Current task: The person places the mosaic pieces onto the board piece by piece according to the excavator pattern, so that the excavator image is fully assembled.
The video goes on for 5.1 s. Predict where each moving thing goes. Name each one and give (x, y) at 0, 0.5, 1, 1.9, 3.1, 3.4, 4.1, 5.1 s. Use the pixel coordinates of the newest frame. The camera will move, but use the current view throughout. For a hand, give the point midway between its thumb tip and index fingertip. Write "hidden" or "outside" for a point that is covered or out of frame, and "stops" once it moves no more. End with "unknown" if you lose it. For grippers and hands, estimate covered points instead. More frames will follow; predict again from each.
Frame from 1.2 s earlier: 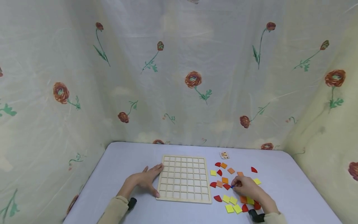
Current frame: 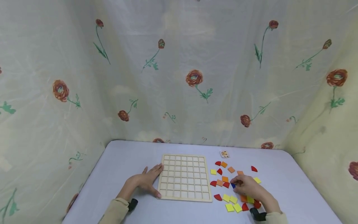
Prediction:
blue semicircle tile: (233, 185) (233, 184) (222, 174) (203, 169) stops
yellow square tile: (227, 198) (227, 198) (227, 198) (227, 198) (227, 198) (227, 198) (227, 198) (224, 189)
right hand: (232, 182) (231, 181) (221, 171) (204, 166) (214, 165) (221, 171) (223, 183) (223, 185)

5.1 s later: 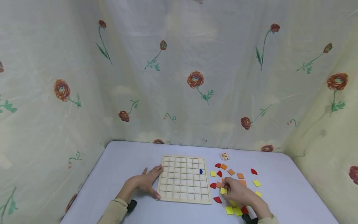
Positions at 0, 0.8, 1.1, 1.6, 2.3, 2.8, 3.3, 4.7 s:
yellow square tile: (224, 191) (204, 177) stops
pale orange square tile: (231, 172) (231, 172) (231, 172) (231, 172) (231, 172) (230, 172) (217, 168) (196, 171)
right hand: (223, 187) (205, 172) (205, 173) (206, 171) (230, 167) (231, 168) (216, 165) (199, 165)

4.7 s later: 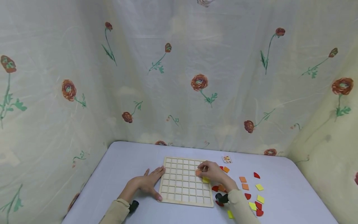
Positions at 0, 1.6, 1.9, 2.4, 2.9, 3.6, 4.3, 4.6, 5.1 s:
bright orange square tile: (226, 169) (226, 170) (217, 170) (201, 178) stops
pale orange square tile: (243, 179) (243, 179) (243, 179) (243, 179) (243, 179) (243, 179) (242, 179) (242, 178) (229, 176)
right hand: (201, 167) (226, 167) (218, 167) (203, 173) (201, 175) (213, 170) (244, 177) (242, 175) (229, 172)

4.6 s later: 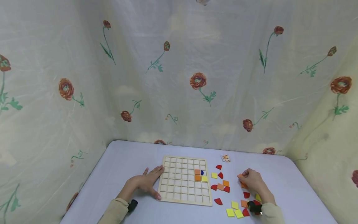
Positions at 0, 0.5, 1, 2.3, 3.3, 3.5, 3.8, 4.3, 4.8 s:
pale orange square tile: (241, 177) (228, 175) (200, 175) (191, 178) stops
pale orange square tile: (243, 186) (243, 186) (243, 186) (243, 186) (244, 186) (243, 186) (242, 184) (222, 177) (192, 175)
right hand: (241, 174) (228, 171) (202, 171) (200, 172) (244, 182) (243, 181) (242, 181) (222, 175) (195, 172)

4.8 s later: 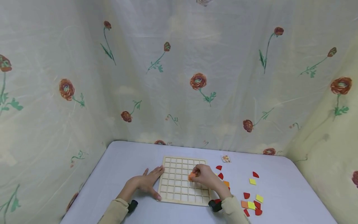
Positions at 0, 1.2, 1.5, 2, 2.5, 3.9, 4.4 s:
pale orange square tile: (192, 175) (185, 177) stops
bright orange square tile: (227, 184) (227, 184) (226, 184) (226, 184) (225, 183) (189, 172) (185, 171)
right hand: (195, 172) (190, 172) (209, 173) (225, 179) (225, 179) (191, 169) (187, 168)

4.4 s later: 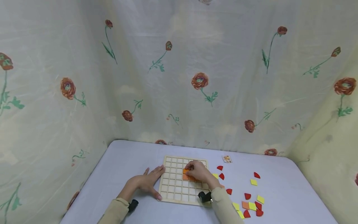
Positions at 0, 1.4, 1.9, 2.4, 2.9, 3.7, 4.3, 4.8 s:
red quarter-circle tile: (222, 176) (221, 175) (222, 175) (223, 176) (223, 176) (194, 173) stops
right hand: (188, 168) (223, 173) (223, 172) (224, 173) (223, 173) (196, 170) (195, 168) (198, 166)

